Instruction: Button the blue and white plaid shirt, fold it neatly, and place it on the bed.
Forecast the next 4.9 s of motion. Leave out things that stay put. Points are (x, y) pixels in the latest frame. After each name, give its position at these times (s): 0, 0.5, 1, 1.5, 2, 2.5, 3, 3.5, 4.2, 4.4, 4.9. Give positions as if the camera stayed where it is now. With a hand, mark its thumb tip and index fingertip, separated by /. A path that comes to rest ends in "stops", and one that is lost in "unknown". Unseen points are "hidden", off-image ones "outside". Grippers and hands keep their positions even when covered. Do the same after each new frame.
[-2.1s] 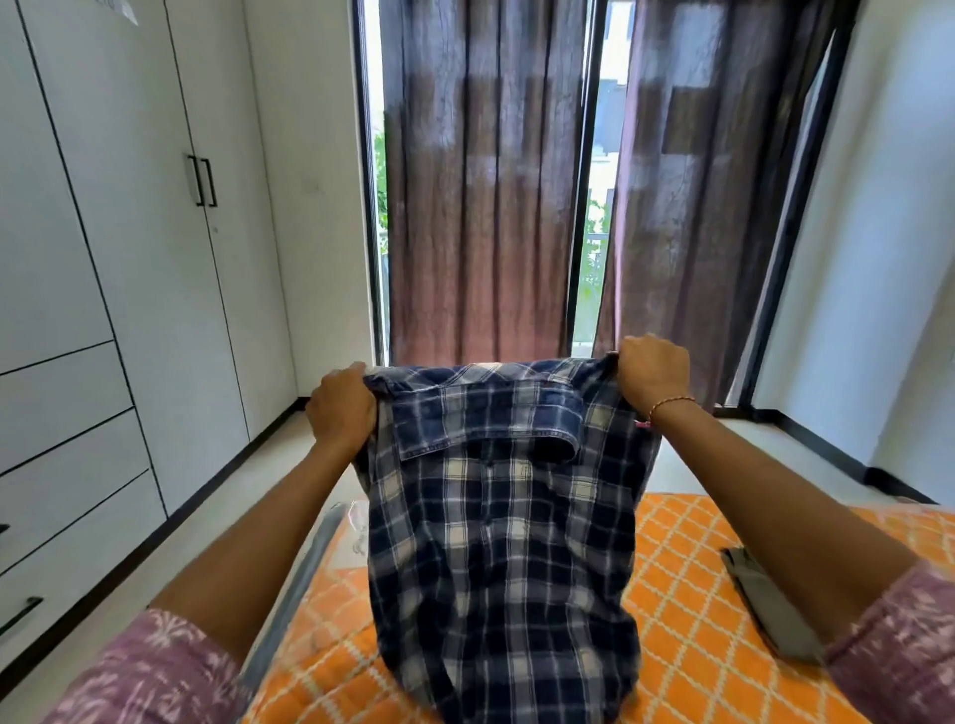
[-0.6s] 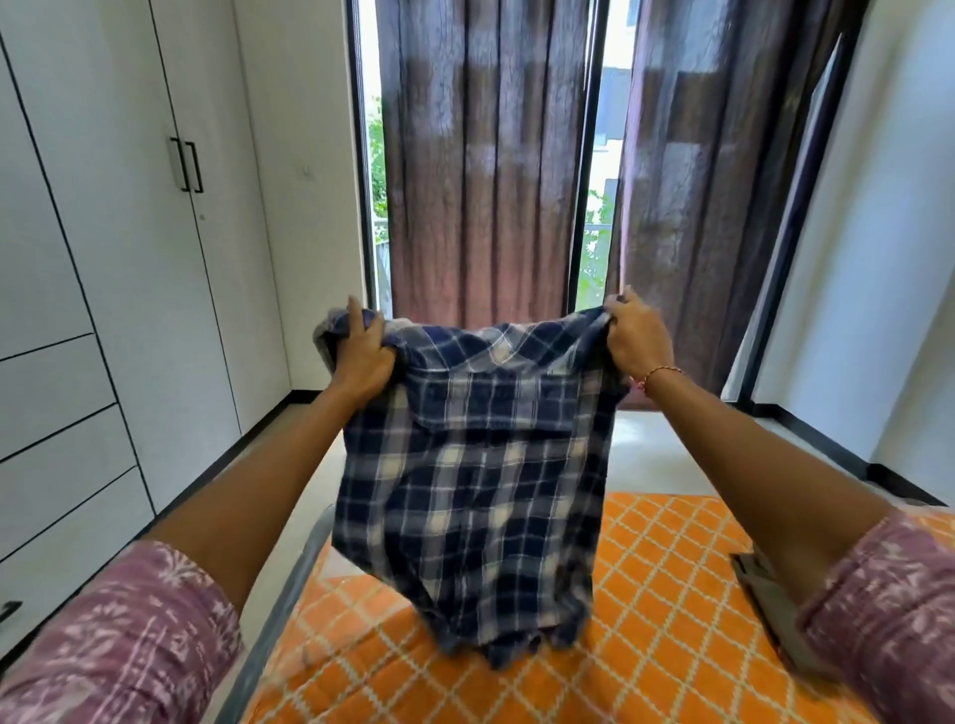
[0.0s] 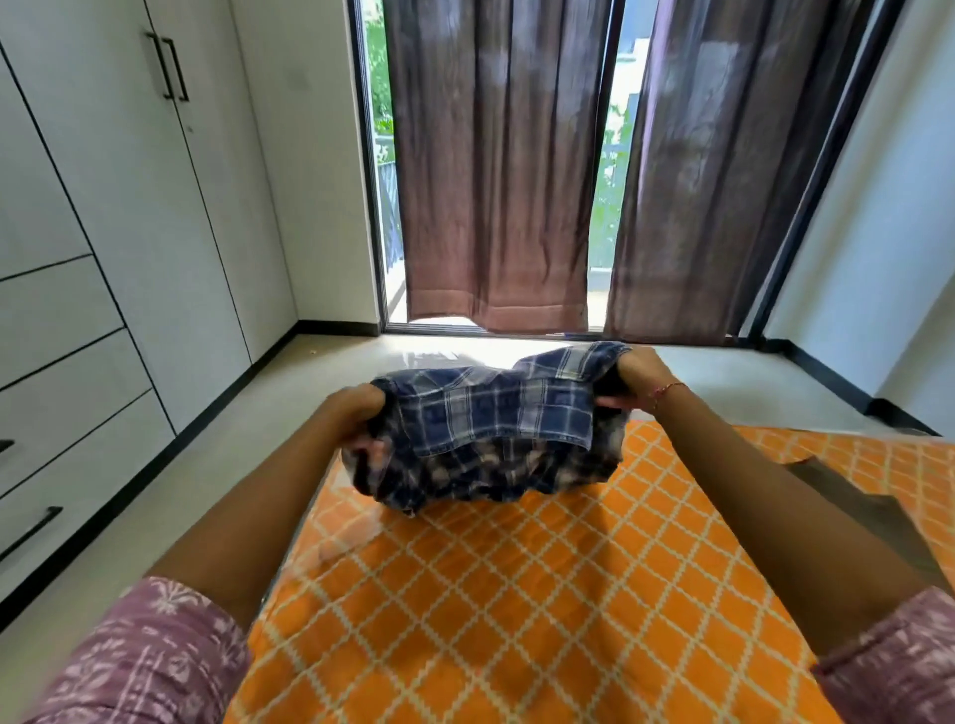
blue and white plaid shirt: (489, 445) (492, 391) (482, 314) (486, 510) (496, 522) (495, 549) (499, 554) (494, 587) (485, 575) (488, 571) (494, 540)
left hand: (387, 404)/(389, 418) (410, 303)/(436, 312) (388, 268)/(353, 232) (369, 630)/(351, 579) (424, 640)/(454, 617) (458, 714)/(426, 718) (469, 691)/(420, 621) (492, 638)/(462, 593) (635, 673)/(602, 591) (640, 681)/(611, 601) (595, 525)/(585, 502)
right hand: (605, 370)/(595, 370) (574, 309)/(562, 304) (627, 243)/(630, 218) (643, 589)/(628, 546) (571, 662)/(559, 641) (585, 688)/(572, 682) (534, 670)/(580, 622) (638, 608)/(647, 576) (711, 584)/(748, 594) (732, 587)/(742, 589) (613, 476)/(606, 498)

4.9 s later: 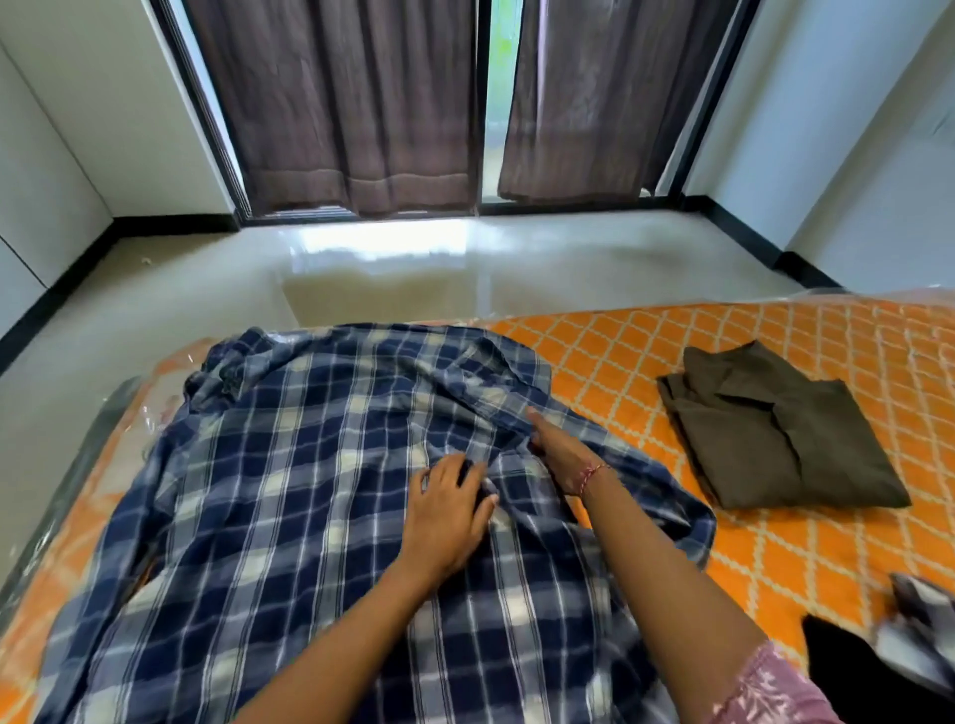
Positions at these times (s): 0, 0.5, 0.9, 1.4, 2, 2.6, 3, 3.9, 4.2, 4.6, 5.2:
blue and white plaid shirt: (358, 530) (366, 495) (373, 525) (367, 575) (377, 596) (389, 681) (391, 573) (393, 520) (401, 512) (407, 515) (381, 557)
left hand: (497, 490)/(485, 453) (483, 493)/(460, 433) (421, 543)/(394, 482) (394, 657)/(347, 563) (363, 671)/(315, 594) outside (182, 524)/(138, 498) (255, 371)/(254, 375) (245, 363)/(242, 360) (337, 405)/(322, 370) (132, 514)/(96, 502)
right hand: (521, 410)/(514, 434) (607, 375)/(623, 398) (487, 507)/(520, 459) (532, 586)/(589, 534) (526, 583)/(578, 537) outside/(564, 660) (269, 512)/(299, 464) (534, 374)/(570, 386) (562, 353)/(564, 359) (512, 371)/(528, 353) (318, 420)/(340, 383)

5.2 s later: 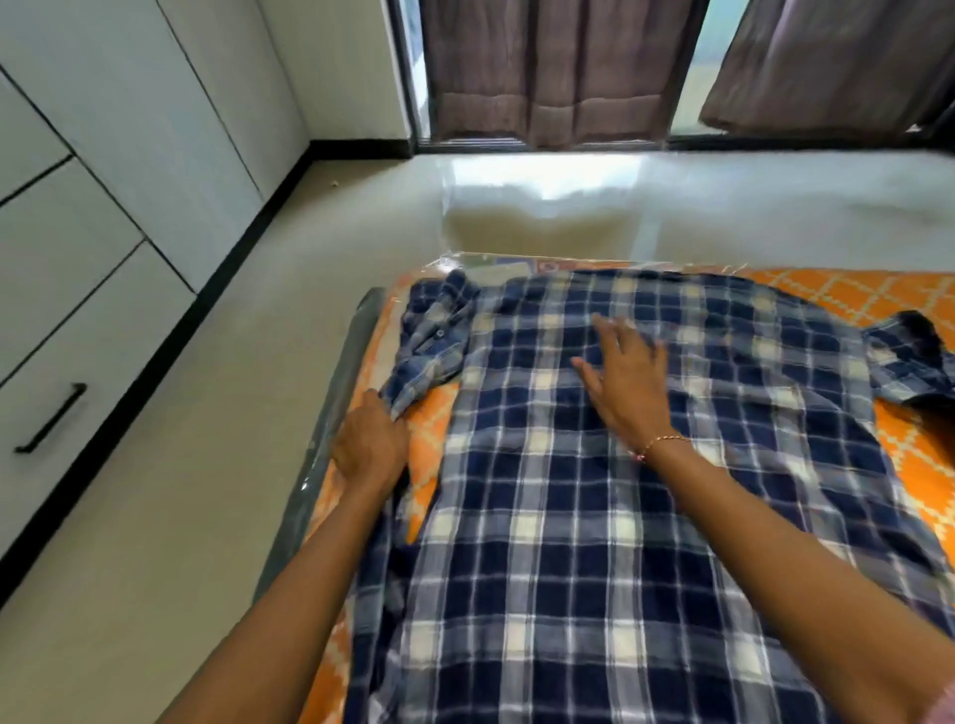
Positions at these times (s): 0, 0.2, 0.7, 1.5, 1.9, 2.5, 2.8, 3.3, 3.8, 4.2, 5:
blue and white plaid shirt: (634, 515) (640, 547) (708, 684) outside outside (834, 708) (792, 641) (711, 478) (698, 471) (684, 455) (748, 500)
left hand: (396, 417)/(365, 399) (407, 390)/(408, 381) (460, 717)/(478, 618) outside outside outside/(624, 719) (563, 575)/(523, 522) (539, 374)/(532, 369) (598, 310)/(578, 316) (571, 257)/(592, 276) (604, 404)/(584, 363)
right hand: (575, 358)/(594, 321) (432, 383)/(428, 389) (755, 382)/(742, 350) outside outside outside/(733, 672) (631, 557)/(646, 525) (533, 353)/(531, 351) (641, 325)/(631, 327) (606, 281)/(590, 288) (638, 486)/(651, 516)

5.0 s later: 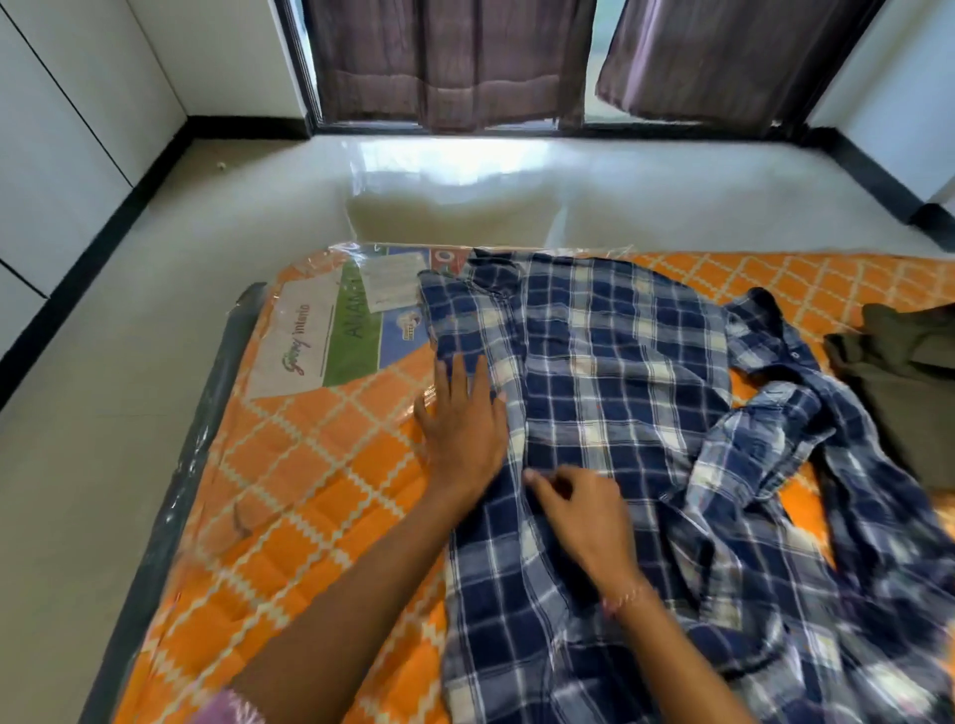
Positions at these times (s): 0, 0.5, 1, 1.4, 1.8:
blue and white plaid shirt: (627, 470) (651, 521) (675, 639) (692, 695) (683, 652)
left hand: (497, 391)/(477, 352) (511, 503)/(461, 456) (505, 705)/(439, 650) outside/(499, 677) outside/(616, 688)
right hand: (531, 469)/(544, 496) (594, 528)/(606, 495) outside outside/(680, 714) (746, 659)/(753, 690)

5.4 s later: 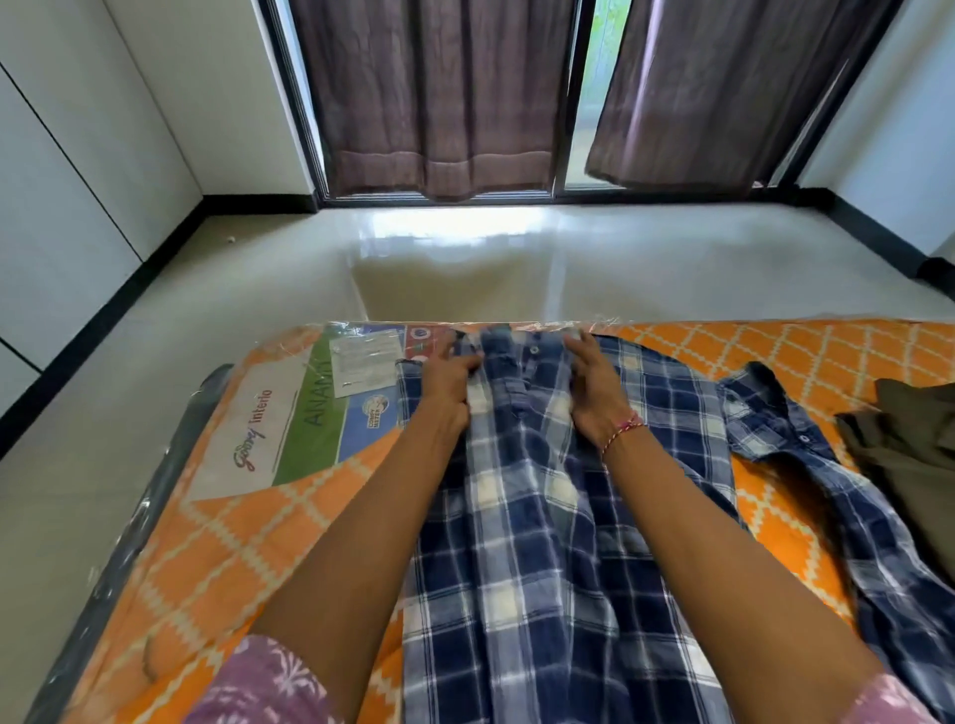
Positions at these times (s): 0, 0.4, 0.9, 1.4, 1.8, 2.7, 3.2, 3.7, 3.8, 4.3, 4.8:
blue and white plaid shirt: (575, 552) (574, 558) (574, 553) (569, 537) (643, 603) outside outside outside outside outside outside
left hand: (487, 365)/(471, 341) (467, 395)/(453, 340) (459, 360)/(456, 373) (479, 372)/(459, 331) (531, 558)/(495, 497) outside outside outside outside outside outside
right hand: (558, 338)/(554, 325) (559, 388)/(576, 340) (565, 379)/(563, 381) (548, 368)/(561, 335) (536, 531)/(551, 478) outside outside outside outside outside outside

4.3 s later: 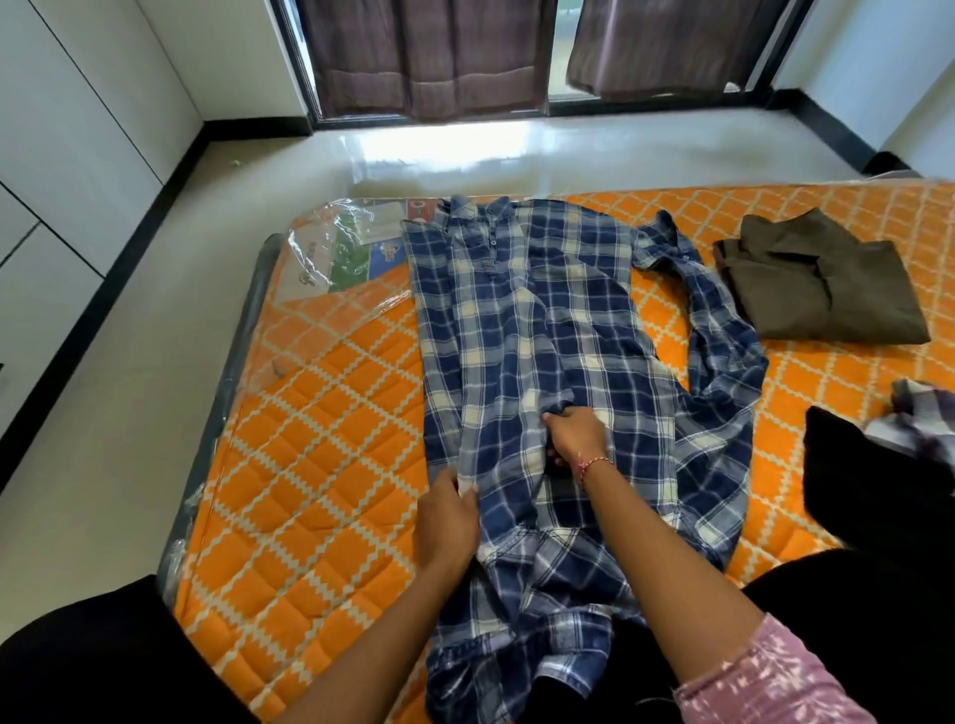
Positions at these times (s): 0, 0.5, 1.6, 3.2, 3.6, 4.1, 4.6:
blue and white plaid shirt: (560, 400) (556, 402) (554, 413) (553, 401) (526, 399) (479, 439) (469, 456)
left hand: (471, 482)/(459, 479) (517, 501)/(474, 448) (440, 503)/(433, 515) (654, 496)/(621, 426) (478, 317)/(509, 315) (292, 412)/(319, 390) (333, 433)/(290, 408)
right hand: (556, 406)/(556, 430) (520, 462)/(547, 416) (462, 473)/(492, 422) (788, 300)/(755, 305) (487, 399)/(465, 335) (507, 484)/(489, 461) (468, 527)/(478, 529)

